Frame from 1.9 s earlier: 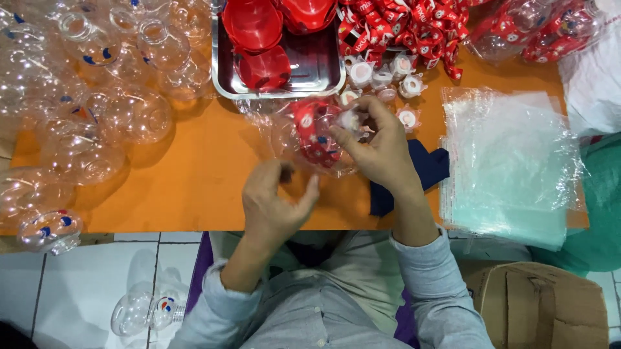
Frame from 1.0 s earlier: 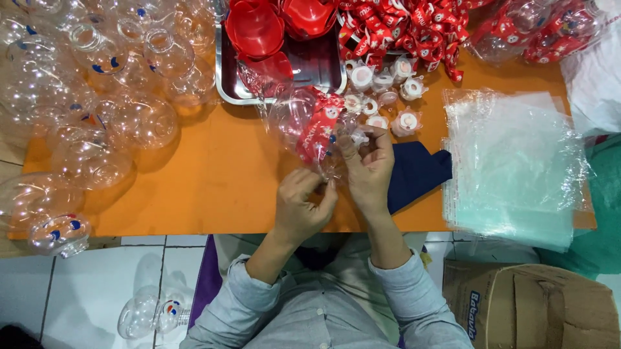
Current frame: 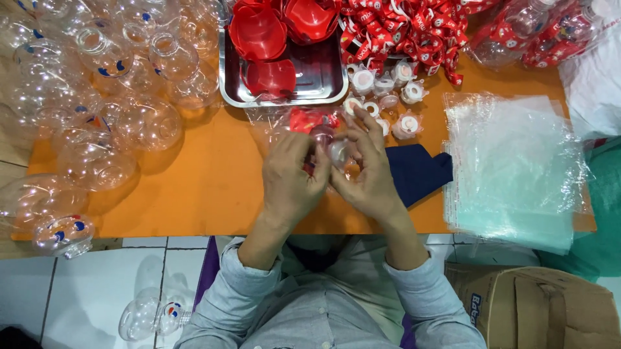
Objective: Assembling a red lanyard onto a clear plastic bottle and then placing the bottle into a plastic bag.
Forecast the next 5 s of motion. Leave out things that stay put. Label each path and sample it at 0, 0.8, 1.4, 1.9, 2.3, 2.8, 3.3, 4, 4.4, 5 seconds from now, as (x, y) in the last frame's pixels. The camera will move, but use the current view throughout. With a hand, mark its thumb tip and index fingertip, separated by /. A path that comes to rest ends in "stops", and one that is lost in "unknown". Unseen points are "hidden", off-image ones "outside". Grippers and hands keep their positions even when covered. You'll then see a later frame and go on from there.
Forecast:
clear bottle with red lanyard in a plastic bag: (310, 134) (334, 145) (330, 141) (325, 146) (327, 148) (331, 145) (349, 138) (342, 146) (337, 153) (343, 146)
left hand: (318, 145)/(315, 157) (291, 179)/(268, 159) (342, 203)/(306, 169) (327, 188)/(316, 180) (325, 189)/(322, 188) (320, 179)/(302, 174) (321, 187)/(309, 179) (329, 178)/(321, 167) (327, 184)/(330, 172) (353, 213)/(325, 159)
right hand: (323, 163)/(334, 138) (371, 158)/(375, 149) (355, 175)/(357, 156) (347, 186)/(349, 168) (350, 185)/(353, 174) (350, 186)/(347, 173) (342, 186)/(337, 171) (344, 188)/(344, 168) (340, 192)/(341, 170) (363, 186)/(380, 166)

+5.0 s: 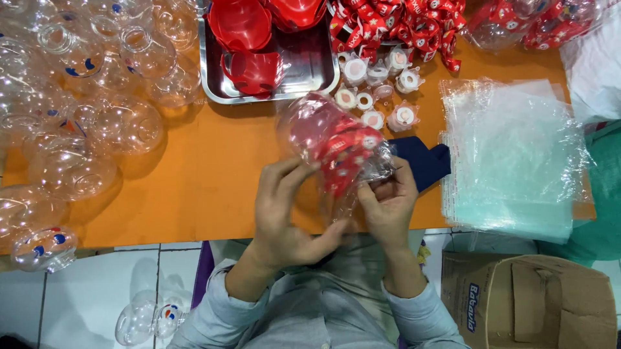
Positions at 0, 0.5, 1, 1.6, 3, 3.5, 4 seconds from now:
clear bottle with red lanyard in a plastic bag: (335, 145) (344, 168) (327, 170) (342, 174) (334, 171) (335, 171) (331, 176)
left hand: (347, 220)/(316, 162) (320, 177)/(320, 168) (284, 172)/(288, 185) (353, 175)/(349, 135) (295, 144)/(297, 148) (314, 128)/(311, 136) (301, 145)/(305, 130)
right hand: (358, 185)/(375, 163) (335, 183)/(338, 134) (340, 178)/(327, 133) (366, 151)/(355, 135) (399, 149)/(391, 165) (393, 139)/(386, 149) (357, 154)/(358, 159)

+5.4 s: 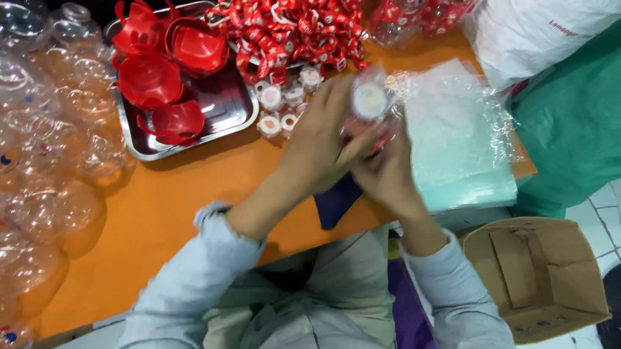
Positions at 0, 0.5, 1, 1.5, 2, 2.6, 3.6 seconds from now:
clear bottle with red lanyard in a plastic bag: (369, 116) (437, 23) (395, 18) (362, 15) outside (364, 5) (364, 5)
left hand: (385, 129)/(362, 75) (362, 70)/(379, 29) (331, 14)/(336, 18) (321, 40)/(314, 17) (370, 36)/outside (362, 46)/(356, 8) (272, 209)/(251, 176)
right hand: (345, 148)/(368, 110) (408, 48)/(466, 12) (376, 44)/(404, 18) (355, 44)/(393, 9) (366, 32)/outside (378, 88)/(383, 62) (267, 212)/(264, 188)

